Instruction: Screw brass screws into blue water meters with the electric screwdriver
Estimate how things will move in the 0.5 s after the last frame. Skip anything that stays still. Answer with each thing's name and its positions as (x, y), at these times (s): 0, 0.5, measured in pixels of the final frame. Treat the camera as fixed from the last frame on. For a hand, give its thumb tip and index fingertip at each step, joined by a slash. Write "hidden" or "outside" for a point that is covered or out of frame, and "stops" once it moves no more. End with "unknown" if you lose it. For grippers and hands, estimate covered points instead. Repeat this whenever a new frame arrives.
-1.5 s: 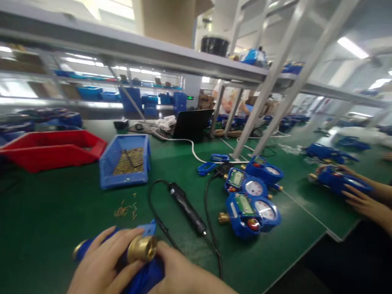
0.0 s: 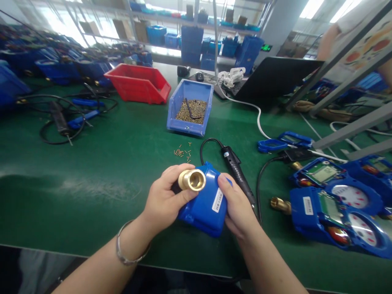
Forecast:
left hand: (197, 189)/(192, 169) (187, 200)/(185, 172)
right hand: (218, 174)/(214, 177) (231, 173)/(218, 172)

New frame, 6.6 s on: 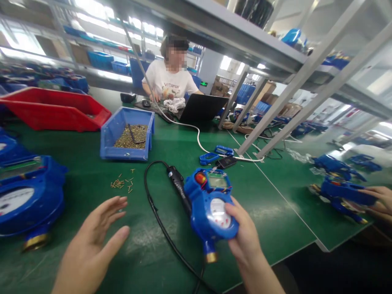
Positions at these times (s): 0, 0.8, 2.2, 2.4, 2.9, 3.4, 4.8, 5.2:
blue water meter with lit display: (210, 208) (113, 250) (112, 248) (112, 248) (112, 248) (112, 248) (112, 248) (121, 255)
blue meter cover with clear window: (209, 158) (209, 158) (204, 156) (184, 194) (170, 263) (173, 273) (167, 264) (121, 212)
right hand: (223, 203)/(220, 194) (137, 245)/(140, 220) (209, 159)/(205, 159) (194, 191)/(189, 193) (190, 256)/(174, 263) (193, 271)/(181, 269) outside/(148, 216) (126, 224)/(110, 194)

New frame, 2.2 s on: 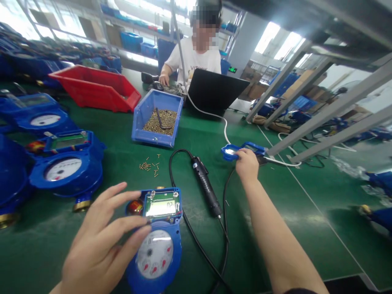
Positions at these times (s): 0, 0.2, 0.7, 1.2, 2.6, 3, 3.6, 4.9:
blue meter cover with clear window: (233, 153) (215, 192) (205, 267) (208, 280) (215, 281) (155, 199) (157, 204) (157, 205)
left hand: (140, 226)/(147, 222) (147, 223)/(144, 197) (209, 249)/(202, 226) (212, 241)/(197, 238) (164, 270)/(178, 286) (142, 226)/(135, 189) (141, 231)/(142, 192) (147, 213)/(142, 195)
right hand: (239, 157)/(234, 156) (228, 192)/(222, 192) (230, 269)/(216, 275) (238, 290)/(223, 283) outside/(195, 220) (160, 213)/(148, 181) (163, 217)/(145, 190) (166, 179)/(155, 191)

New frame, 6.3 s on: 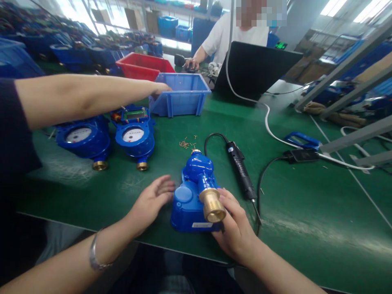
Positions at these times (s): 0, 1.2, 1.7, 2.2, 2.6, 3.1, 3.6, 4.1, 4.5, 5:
blue water meter with lit display: (197, 196) (181, 193) (165, 179) (165, 179) (169, 177) stops
small bunch of brass screws: (188, 145) (188, 145) (188, 145) (187, 146) (202, 151) (193, 170) (188, 173) (190, 170) (193, 192) (192, 193)
left hand: (175, 190)/(175, 179) (182, 199)/(189, 195) (161, 184)/(167, 187) (162, 185)/(167, 186) (165, 182)/(172, 182) (165, 182)/(171, 183) stops
right hand: (217, 220)/(215, 206) (189, 204)/(184, 204) (195, 154)/(192, 148) (188, 152)/(190, 152) (204, 147)/(205, 146) (193, 171)/(195, 170) (193, 176)/(191, 178) (193, 175)/(192, 172) (198, 194)/(199, 200) (200, 197)/(194, 200)

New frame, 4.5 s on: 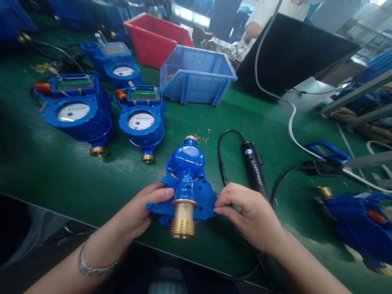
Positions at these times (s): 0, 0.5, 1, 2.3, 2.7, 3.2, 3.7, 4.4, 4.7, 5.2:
blue water meter with lit display: (185, 186) (186, 186) (189, 184) (197, 179) (198, 179) (205, 187) (207, 189) stops
black electric screwdriver: (254, 170) (254, 170) (254, 170) (254, 170) (255, 173) (322, 155) (326, 142) (279, 133) (282, 137) (369, 211)
left hand: (178, 190)/(182, 192) (178, 189)/(182, 192) (183, 189)/(187, 190) (196, 186)/(198, 185) (197, 186)/(200, 184) (198, 192)/(204, 190) (201, 191)/(204, 184) (201, 190)/(200, 183) (203, 189)/(201, 181) (204, 194)/(205, 186)
right hand: (215, 207)/(216, 215) (220, 214)/(212, 215) (229, 187)/(226, 188) (203, 209)/(203, 209) (251, 183)/(258, 175) (301, 158)/(316, 141) (316, 135)/(352, 99) (255, 147)/(268, 129) (252, 147)/(266, 130) unknown

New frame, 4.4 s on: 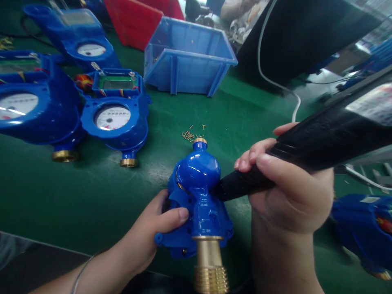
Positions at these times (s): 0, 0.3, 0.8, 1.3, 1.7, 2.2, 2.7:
black electric screwdriver: (306, 143) (309, 148) hidden hidden (336, 244) (336, 251) hidden
left hand: (190, 208)/(190, 193) (191, 208)/(192, 191) (192, 214)/(196, 197) (192, 213)/(196, 197) (194, 215)/(193, 194) (195, 217)/(195, 196) (191, 215)/(193, 200)

